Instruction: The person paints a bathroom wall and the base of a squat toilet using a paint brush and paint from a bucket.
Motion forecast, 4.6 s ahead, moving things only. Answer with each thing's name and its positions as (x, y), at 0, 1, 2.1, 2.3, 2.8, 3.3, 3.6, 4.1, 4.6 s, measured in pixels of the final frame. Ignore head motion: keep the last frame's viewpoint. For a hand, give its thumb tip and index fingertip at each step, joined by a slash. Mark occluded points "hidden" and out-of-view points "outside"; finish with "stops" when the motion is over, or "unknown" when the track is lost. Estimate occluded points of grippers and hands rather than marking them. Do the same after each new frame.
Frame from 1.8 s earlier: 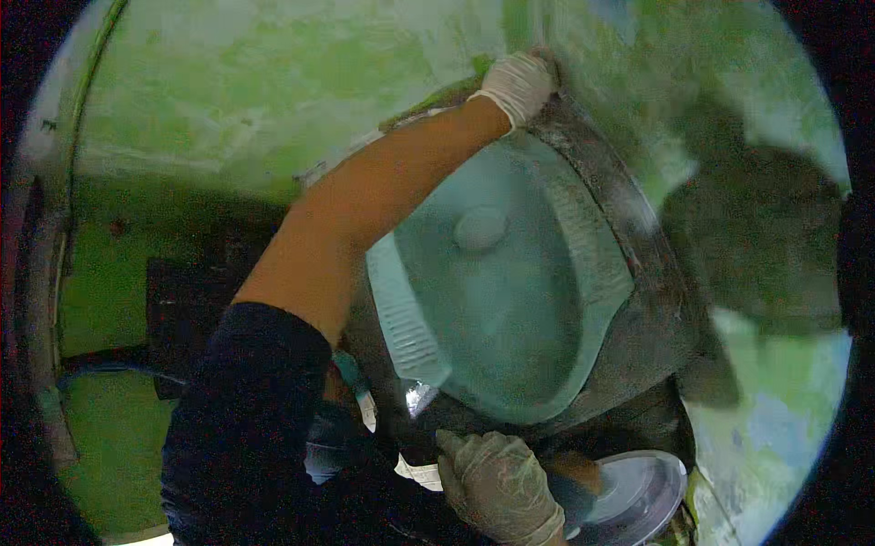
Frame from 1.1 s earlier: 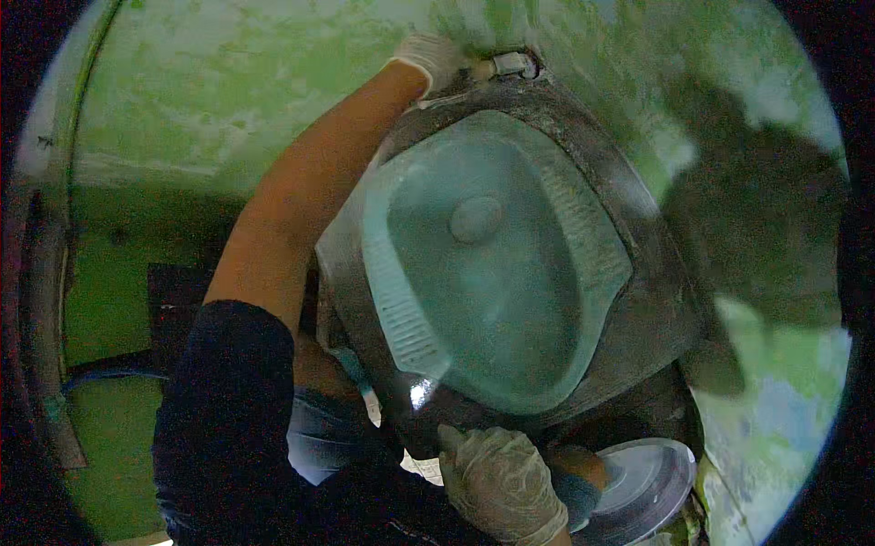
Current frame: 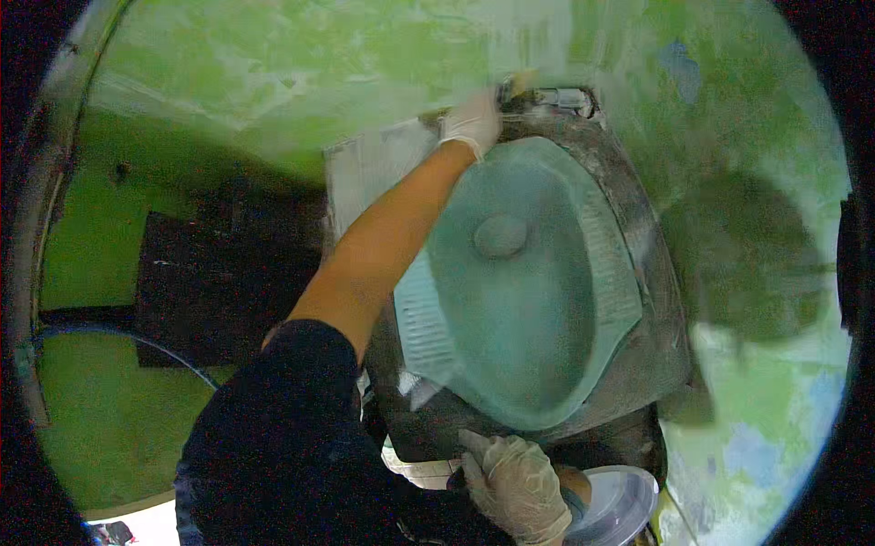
paint brush: (506, 91) (536, 85) (571, 98) (578, 20) (556, 73) (534, 97) (478, 113) (474, 117) (430, 132)
left hand: (492, 110)/(489, 105) (553, 114)/(547, 118) (583, 89)/(596, 93) (577, 24)/(588, 23) (536, 75)/(533, 70) (513, 121)/(511, 117) (468, 135)/(470, 117) (458, 133)/(458, 123) (420, 150)/(412, 150)
right hand: (468, 460)/(467, 434) (450, 461)/(447, 437) (464, 456)/(468, 432) (459, 457)/(464, 434) (457, 462)/(461, 436) (465, 467)/(467, 445) (479, 465)/(482, 450) (476, 456)/(478, 436) (478, 457)/(480, 434)

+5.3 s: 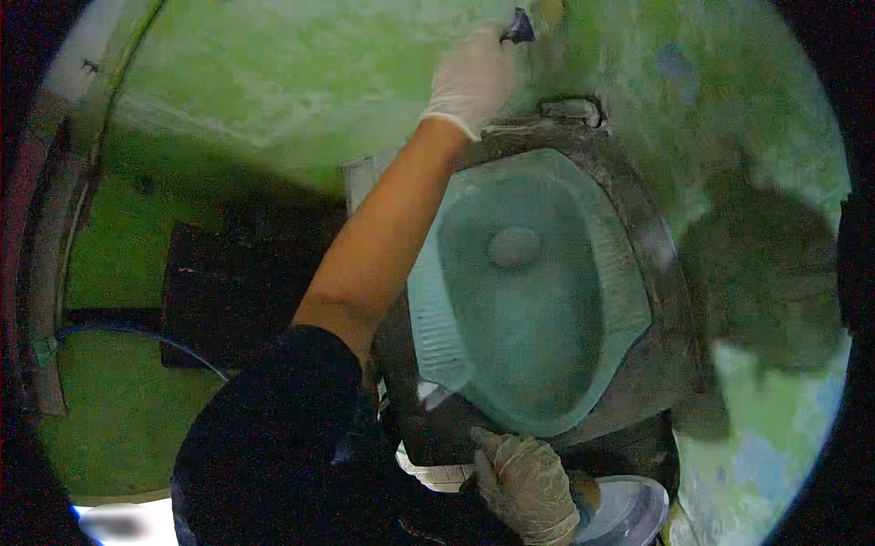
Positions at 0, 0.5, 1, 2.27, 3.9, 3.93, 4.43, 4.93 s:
paint brush: (520, 27) (545, 93) (548, 105) (615, 127) hidden hidden (543, 88) (532, 99)
left hand: (513, 59)/(502, 56) (527, 113)/(520, 112) (548, 123)/(539, 123) (608, 116)/(613, 116) (585, 94)/(567, 85) (590, 95)/(573, 86) (526, 91)/(514, 89) (520, 104)/(518, 92)
right hand: (482, 457)/(486, 436) (479, 453)/(477, 430) (464, 451)/(464, 428) (501, 455)/(507, 435) (484, 461)/(489, 439) stops

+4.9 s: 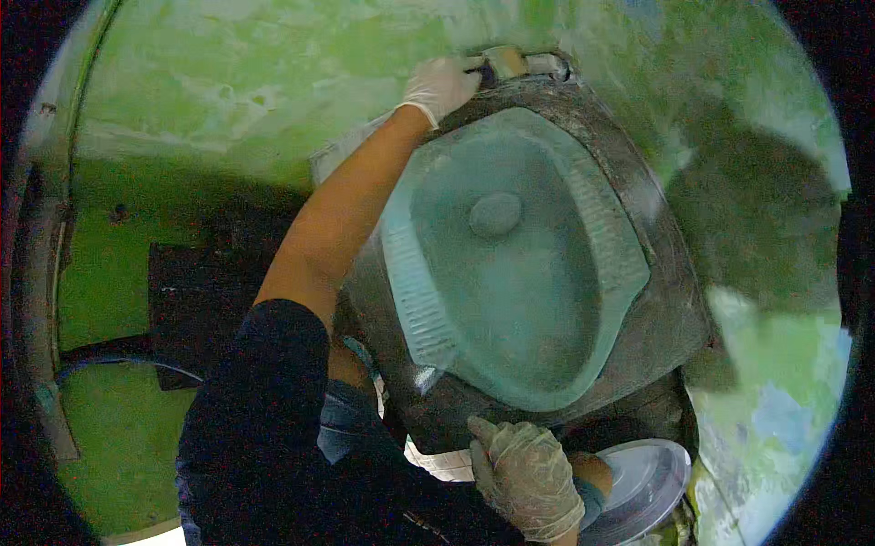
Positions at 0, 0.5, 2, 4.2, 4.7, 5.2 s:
paint brush: (489, 68) (562, 60) (479, 61) outside (281, 480) (351, 353)
left hand: (477, 76)/(475, 63) (547, 65)/(532, 64) (464, 77)/(467, 60) outside (286, 521)/(317, 525) (334, 391)/(338, 368)
right hand: (474, 450)/(476, 426) (474, 451)/(475, 428) (473, 455)/(474, 427) outside outside outside

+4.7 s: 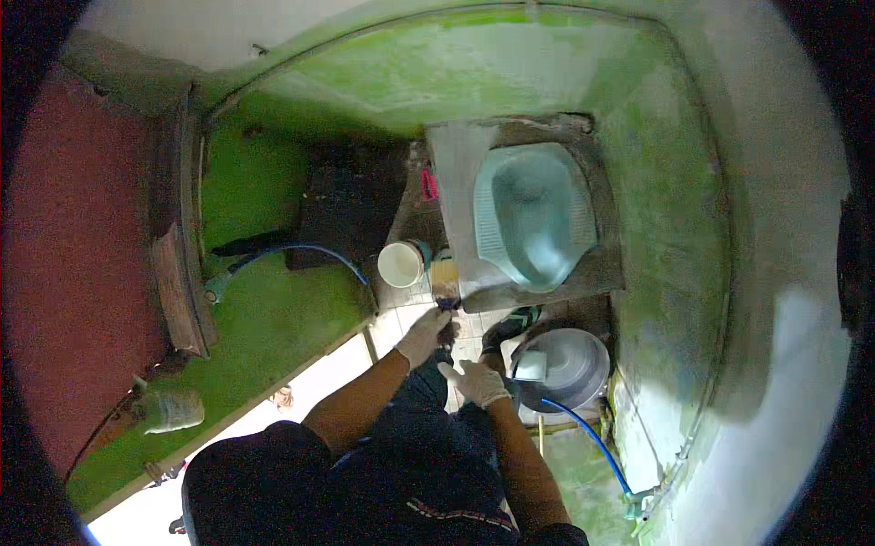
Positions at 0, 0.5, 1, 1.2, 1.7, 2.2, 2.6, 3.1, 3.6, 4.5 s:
paint brush: (446, 296) (472, 244) (582, 139) hidden hidden hidden hidden (600, 167) (557, 146) (494, 120)
left hand: (448, 315)/(455, 320) (463, 259)/(461, 250) (577, 139)/(576, 131) (591, 140)/(594, 130) (612, 186)/(611, 177) (592, 138)/(589, 129) (588, 129)/(586, 119) (600, 148)/(598, 143) (535, 115)/(531, 109) (485, 126)/(480, 120)
right hand: (449, 367)/(463, 365) (496, 367)/(502, 366) (511, 372)/(521, 363) (518, 372)/(527, 365) (519, 371)/(524, 360) (520, 372)/(528, 360) (520, 367)/(526, 357) (520, 370)/(528, 358) (523, 368)/(530, 357) (524, 364)/(530, 354)

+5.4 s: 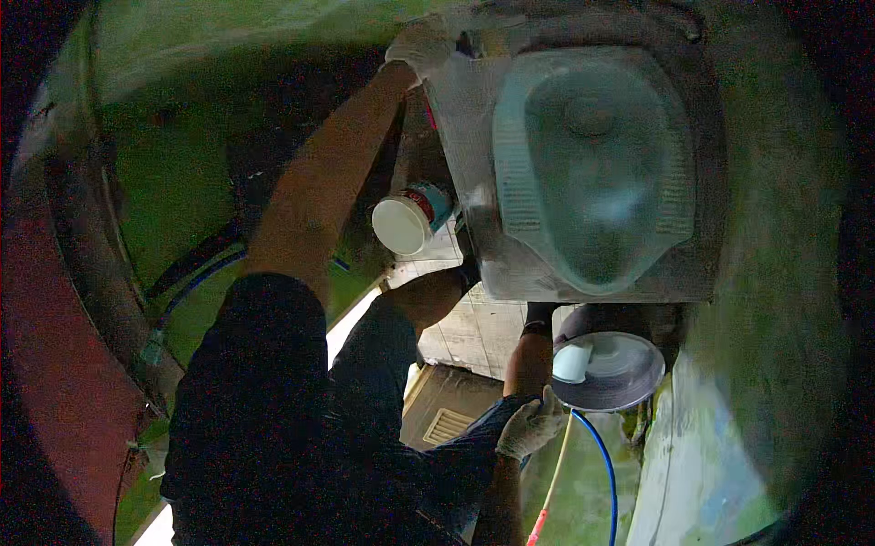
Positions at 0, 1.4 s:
left hand: (399, 29)/(394, 24) outside

